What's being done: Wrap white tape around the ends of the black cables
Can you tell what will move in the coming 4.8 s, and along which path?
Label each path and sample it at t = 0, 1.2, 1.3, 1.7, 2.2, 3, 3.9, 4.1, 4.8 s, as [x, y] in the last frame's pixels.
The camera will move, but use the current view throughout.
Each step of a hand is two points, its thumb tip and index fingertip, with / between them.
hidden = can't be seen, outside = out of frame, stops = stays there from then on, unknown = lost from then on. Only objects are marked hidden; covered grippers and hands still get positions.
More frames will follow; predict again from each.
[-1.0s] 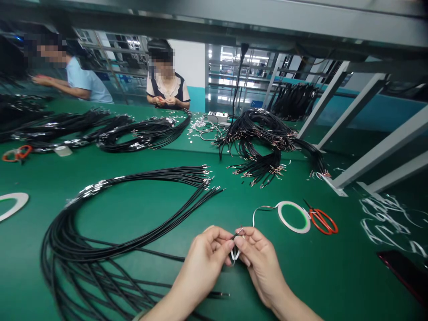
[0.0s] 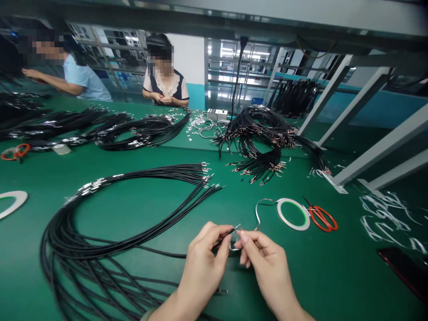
white tape strip: [234, 247] [240, 238] [240, 239] [240, 238] [236, 240] [233, 246] [235, 253] stops
left hand: [229, 238]/[235, 231] [229, 244]/[235, 238] [229, 245]/[235, 240] [231, 245]/[238, 239] [230, 242]/[239, 230] [231, 236]/[234, 233] [228, 240]/[235, 236] [229, 243]/[236, 238] [230, 237]/[235, 231]

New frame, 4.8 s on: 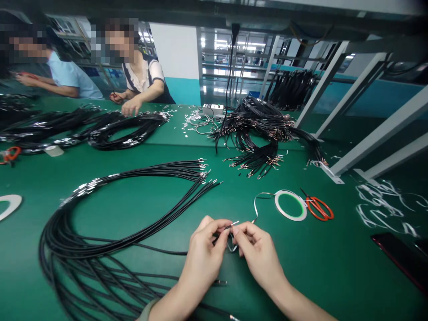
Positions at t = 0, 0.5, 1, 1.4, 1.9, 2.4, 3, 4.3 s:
left hand: [227, 231]/[233, 224] [231, 226]/[231, 229] [226, 216]/[230, 222] [226, 218]/[228, 227] [227, 224]/[231, 225] [228, 223]/[228, 229] [230, 227]/[230, 230] [234, 228]/[230, 230]
right hand: [236, 229]/[232, 239] [232, 233]/[225, 235] [233, 230]/[228, 228] [232, 231]/[228, 235] [235, 229]/[232, 233] stops

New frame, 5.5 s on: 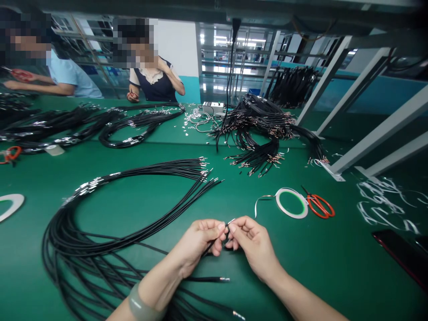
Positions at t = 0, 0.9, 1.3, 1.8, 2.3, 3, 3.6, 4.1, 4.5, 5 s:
white tape strip: [228, 238] [237, 217] [233, 232] [229, 260] [230, 262] [238, 247] [241, 239] [239, 244] [240, 238] [236, 244]
black cable: [155, 249] [150, 253] [140, 259] [147, 260] [147, 260] [147, 260] [147, 260] hidden hidden hidden
black cable: hidden hidden hidden hidden hidden [148, 234] [163, 244] [163, 251] [162, 251] [166, 252]
left hand: [228, 226]/[227, 238] [229, 226]/[229, 239] [237, 282]/[246, 283] [228, 231]/[218, 220] [229, 234]/[220, 221] [185, 206]/[186, 208] [228, 226]/[232, 231] [234, 231]/[236, 237] [232, 230]/[236, 222] [231, 233]/[237, 225]
right hand: [231, 226]/[230, 230] [234, 221]/[237, 212] [250, 216]/[245, 210] [234, 236]/[225, 226] [230, 237]/[221, 223] [245, 219]/[242, 213] [256, 219]/[247, 212] [238, 226]/[237, 226] [252, 220]/[249, 212] [242, 230]/[241, 240]

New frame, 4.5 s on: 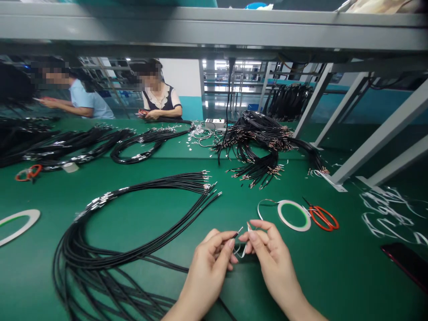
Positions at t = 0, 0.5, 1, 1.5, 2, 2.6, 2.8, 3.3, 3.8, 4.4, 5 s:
white tape strip: [243, 251] [239, 257] [232, 259] [245, 264] [244, 263] [244, 261] [244, 261] [243, 264] [242, 266] [243, 271] [241, 267]
left hand: [234, 243]/[239, 235] [234, 246]/[240, 238] [230, 242]/[234, 234] [233, 250]/[239, 239] [235, 252]/[245, 241] [235, 252]/[245, 235] [235, 253]/[245, 236] [237, 248]/[242, 236] [238, 245]/[240, 237] [238, 238]/[238, 243] [238, 235]/[238, 238]
right hand: [253, 232]/[251, 224] [244, 242]/[244, 253] [240, 269]/[235, 270] [246, 242]/[247, 252] [246, 241]/[248, 251] [246, 240]/[247, 249] [247, 241]/[247, 249] [243, 243]/[246, 251] [242, 240]/[238, 238] [241, 244]/[241, 253] [241, 244]/[240, 252]

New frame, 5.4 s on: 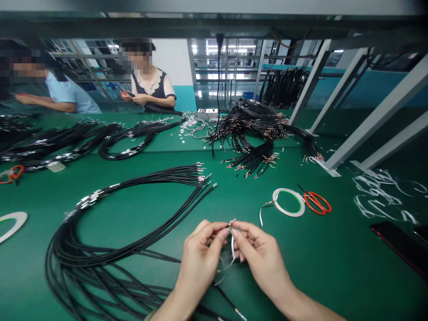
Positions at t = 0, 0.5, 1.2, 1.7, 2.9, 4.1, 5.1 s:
white tape strip: [233, 253] [235, 256] [235, 254] [240, 262] [239, 269] [247, 255] [242, 242]
left hand: [227, 232]/[231, 228] [229, 232]/[230, 234] [229, 230]/[230, 245] [233, 233]/[229, 238] [230, 230]/[228, 245] [231, 240]/[232, 239] [233, 242]/[231, 243]
right hand: [236, 233]/[231, 226] [235, 232]/[232, 237] [234, 232]/[230, 237] [233, 233]/[235, 244] [231, 229]/[230, 238] [245, 216]/[242, 220] [236, 240]/[237, 221]

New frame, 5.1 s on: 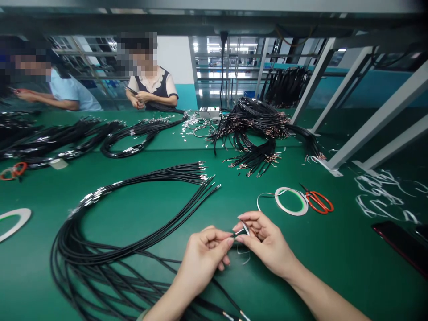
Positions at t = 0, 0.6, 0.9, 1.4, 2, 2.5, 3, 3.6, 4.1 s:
white tape strip: [245, 239] [246, 236] [244, 249] [238, 251] [237, 275] [235, 266] [237, 262] [237, 259] [245, 246]
black cable: hidden hidden hidden hidden hidden hidden [189, 214] [206, 231] [172, 247]
left hand: [236, 239]/[234, 241] [235, 240]/[234, 256] [236, 241]/[236, 257] [238, 288]/[243, 288] [233, 236]/[224, 223] [226, 229]/[229, 226] [186, 216]/[184, 223] [200, 223]/[198, 224] [221, 225]/[231, 219]
right hand: [240, 237]/[240, 219] [240, 241]/[243, 216] [239, 242]/[241, 221] [238, 231]/[233, 218] [232, 246]/[227, 217] [233, 234]/[223, 233] [239, 222]/[234, 231] [238, 223]/[234, 230] [245, 222]/[242, 224]

